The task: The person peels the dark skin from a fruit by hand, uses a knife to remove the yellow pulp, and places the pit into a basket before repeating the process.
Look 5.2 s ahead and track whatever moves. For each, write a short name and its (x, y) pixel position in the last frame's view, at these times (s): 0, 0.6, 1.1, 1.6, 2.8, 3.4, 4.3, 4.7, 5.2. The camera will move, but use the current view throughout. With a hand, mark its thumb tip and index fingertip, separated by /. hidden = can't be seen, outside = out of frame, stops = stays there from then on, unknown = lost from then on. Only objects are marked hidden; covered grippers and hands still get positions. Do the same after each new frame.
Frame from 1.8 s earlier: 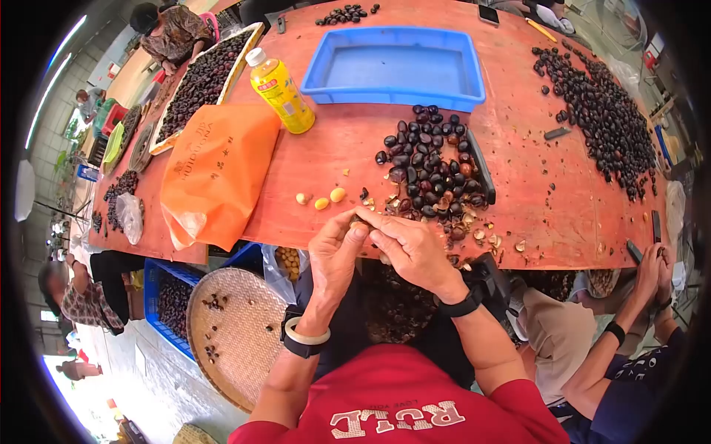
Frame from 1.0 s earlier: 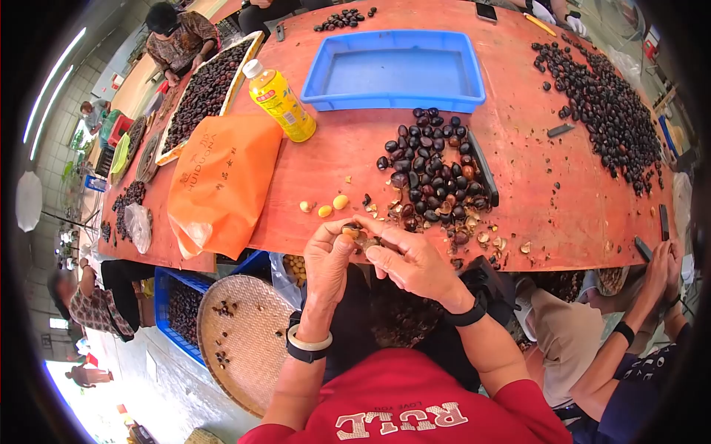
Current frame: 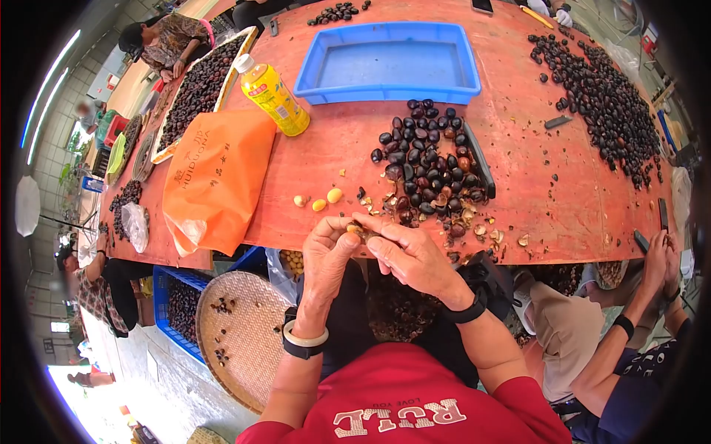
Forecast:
small white-handled knife: hidden hidden (395, 248) (388, 260) hidden (377, 240) (394, 254) stops
round fruit with dark skin and pale yellow inside: (354, 230) (355, 224) (342, 217) (354, 219) (354, 219) (354, 217) (362, 214) (366, 215) (368, 216)
left hand: (353, 234)/(353, 224) (359, 230)/(358, 218) (331, 221)/(343, 204) (345, 223)/(351, 210) (355, 226)/(355, 216) (349, 220)/(352, 210) (356, 216)/(360, 205) (361, 218)/(362, 206) (366, 221)/(364, 207)
right hand: (375, 243)/(360, 216) (373, 234)/(360, 216) (389, 218)/(376, 204) (376, 236)/(364, 211) (371, 241)/(359, 222) (372, 219)/(355, 210) (386, 223)/(370, 206) stops

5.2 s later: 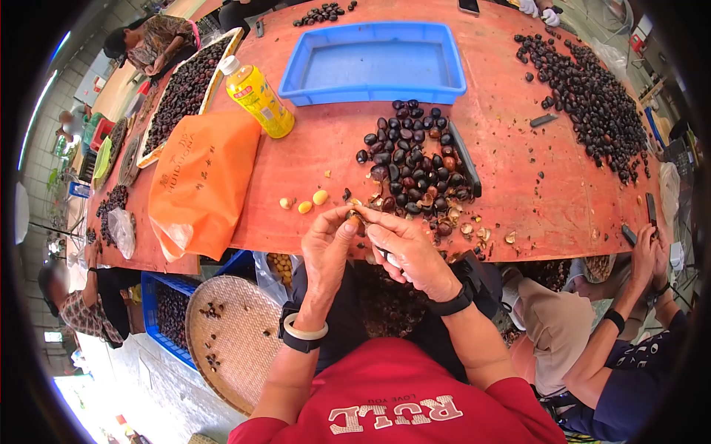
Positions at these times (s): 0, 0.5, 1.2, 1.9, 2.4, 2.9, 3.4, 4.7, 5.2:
small white-handled knife: (384, 253) (369, 250) (370, 258) (367, 248) (366, 241) (372, 256) hidden (384, 239) (384, 242)
round fruit with dark skin and pale yellow inside: (354, 218) (344, 215) (342, 215) (338, 218) (338, 217) (344, 217) (350, 217) (336, 212) (337, 216)
left hand: (352, 222)/(351, 209) (344, 220)/(344, 210) (337, 222)/(339, 208) (338, 220)/(341, 207) (331, 215)/(342, 203) (341, 223)/(342, 210) (349, 222)/(347, 213) (330, 216)/(339, 201) (334, 223)/(341, 204)
right hand: (375, 227)/(358, 210) (361, 226)/(345, 211) (360, 228)/(346, 206) (355, 231)/(341, 210) (363, 215)/(347, 201) (362, 232)/(349, 211) (368, 231)/(355, 212) (380, 209)/(366, 194) (355, 232)/(348, 203)

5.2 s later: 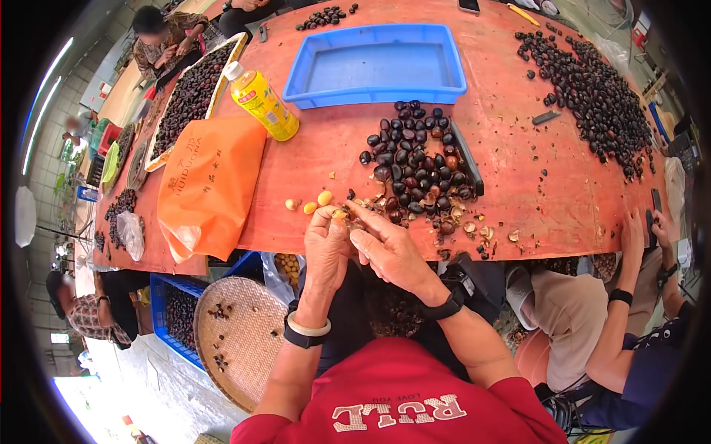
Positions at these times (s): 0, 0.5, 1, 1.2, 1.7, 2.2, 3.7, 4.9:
small white-handled knife: (386, 241) (386, 244) (386, 246) (394, 244) (365, 275) (361, 265) (380, 235) hidden
round fruit with dark skin and pale yellow inside: (340, 215) (354, 219) (360, 225) (330, 208) (322, 182) (316, 157) (356, 141) (356, 141)
round reddish-brown fruit with orange inside: (382, 173) (382, 173) (382, 173) (382, 173) (382, 173) (375, 170) (358, 201) (369, 212)
left hand: (337, 222)/(344, 204) (359, 222)/(355, 208) (359, 226)/(361, 205) (335, 210)/(332, 191) (345, 177)/(348, 159) (368, 182)/(376, 160) (360, 209)/(353, 190) (369, 220)/(364, 202)
right hand: (357, 231)/(351, 203) (372, 222)/(360, 211) (378, 219)/(365, 207) (388, 217)/(374, 204) (373, 282)/(358, 270) (372, 275)/(358, 261) (385, 235)/(377, 203) (382, 231)/(375, 206)

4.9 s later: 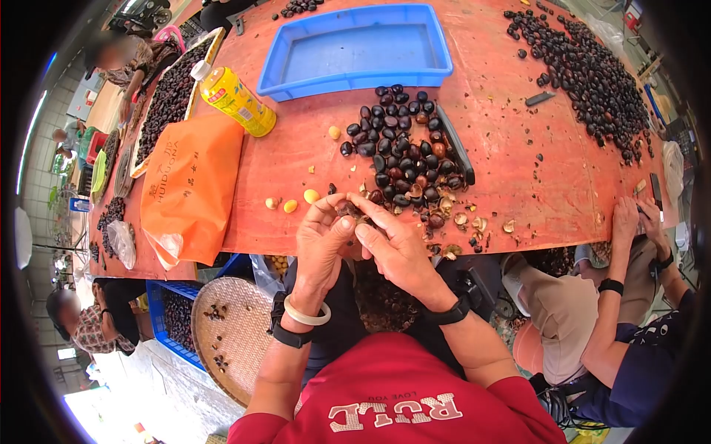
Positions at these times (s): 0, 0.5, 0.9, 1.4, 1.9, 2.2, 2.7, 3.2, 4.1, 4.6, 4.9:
small white-handled knife: hidden hidden hidden hidden (368, 241) (353, 260) (349, 253) hidden hidden (352, 241) (368, 232)
round reddish-brown fruit with orange inside: (349, 210) (335, 210) (332, 207) (325, 207) (319, 208) (321, 214) (330, 217) (339, 213) (340, 216) (326, 203) (315, 203)
left hand: (349, 219)/(343, 199) (331, 208)/(327, 196) (330, 211)/(326, 199) (327, 212)/(324, 196) (304, 213)/(323, 190) (309, 218)/(322, 196) (321, 222)/(330, 206) (341, 227)/(341, 212) (345, 230)/(341, 211) (325, 215)/(330, 201) (310, 211)/(321, 193)
right hand: (363, 230)/(356, 203) (346, 222)/(342, 195) (344, 225)/(339, 196) (347, 223)/(337, 194) (360, 208)/(353, 182) (340, 239)/(337, 203) (343, 240)/(337, 205) (354, 228)/(340, 199) (357, 233)/(337, 207) (340, 213)/(327, 196) (363, 202)/(344, 189)

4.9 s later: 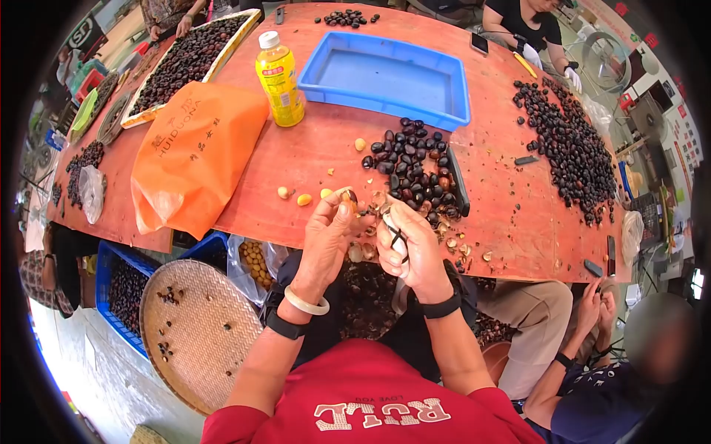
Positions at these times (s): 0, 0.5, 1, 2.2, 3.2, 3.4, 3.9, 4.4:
small white-handled knife: (394, 234) (384, 253) (381, 247) (382, 243) (404, 258) (402, 257) (395, 253) (393, 254)
round reddish-brown fruit with orange inside: (349, 200) (359, 204) (361, 206) (359, 210) (360, 206) (365, 210) (378, 216) (380, 220)
left hand: (345, 205)/(352, 192) (358, 212)/(359, 199) (364, 216)/(360, 203) (359, 206)/(359, 197) (341, 203)/(357, 192) (346, 208)/(358, 197) (362, 216)/(373, 210) (366, 224)/(369, 212)
right hand: (399, 207)/(379, 194) (377, 220)/(366, 199) (378, 221)/(369, 196) (375, 216)/(362, 199) (407, 235)/(394, 216) (401, 229)/(389, 207) (390, 230)/(377, 207) (388, 228)/(372, 209)

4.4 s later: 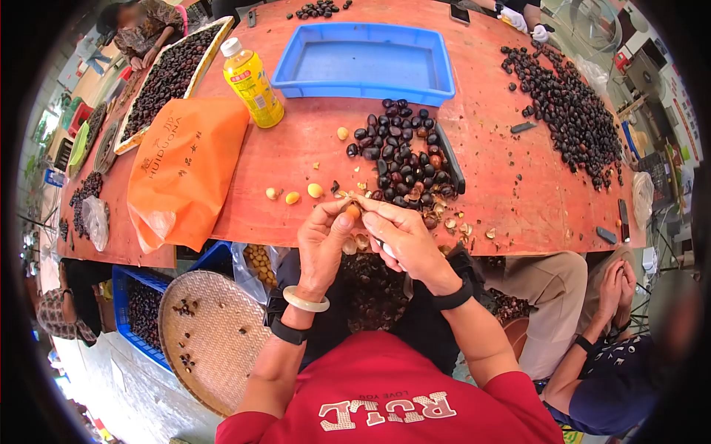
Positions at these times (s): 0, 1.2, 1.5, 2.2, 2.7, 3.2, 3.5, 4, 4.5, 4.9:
small white-handled knife: (382, 244) (402, 226) (355, 262) (362, 255) (395, 237) (391, 243) (391, 242) (391, 241) hidden hidden
round reddish-brown fruit with orange inside: (352, 212) (328, 185) (294, 174) (288, 175) stops
small round black fruit: (352, 150) (352, 150) (352, 150) (352, 153) (367, 189) (366, 201) (367, 201) (363, 199) (356, 197) (349, 196)
left hand: (348, 216)/(353, 203) (329, 190)/(327, 172) (298, 184)/(291, 162) (351, 159)/(352, 142) (371, 196)/(365, 178) (368, 206)/(367, 190) (371, 206)/(368, 190) (367, 202)/(365, 190) (356, 201)/(354, 187) (351, 197)/(352, 186)
right hand: (372, 218)/(355, 200) (403, 204)/(385, 189) (366, 272)/(350, 245) (370, 266)/(358, 247) (398, 211)/(382, 191) (389, 219)/(377, 195) (388, 219)/(375, 196) (387, 218)/(372, 195) (372, 215)/(367, 190) (366, 217)/(365, 189)

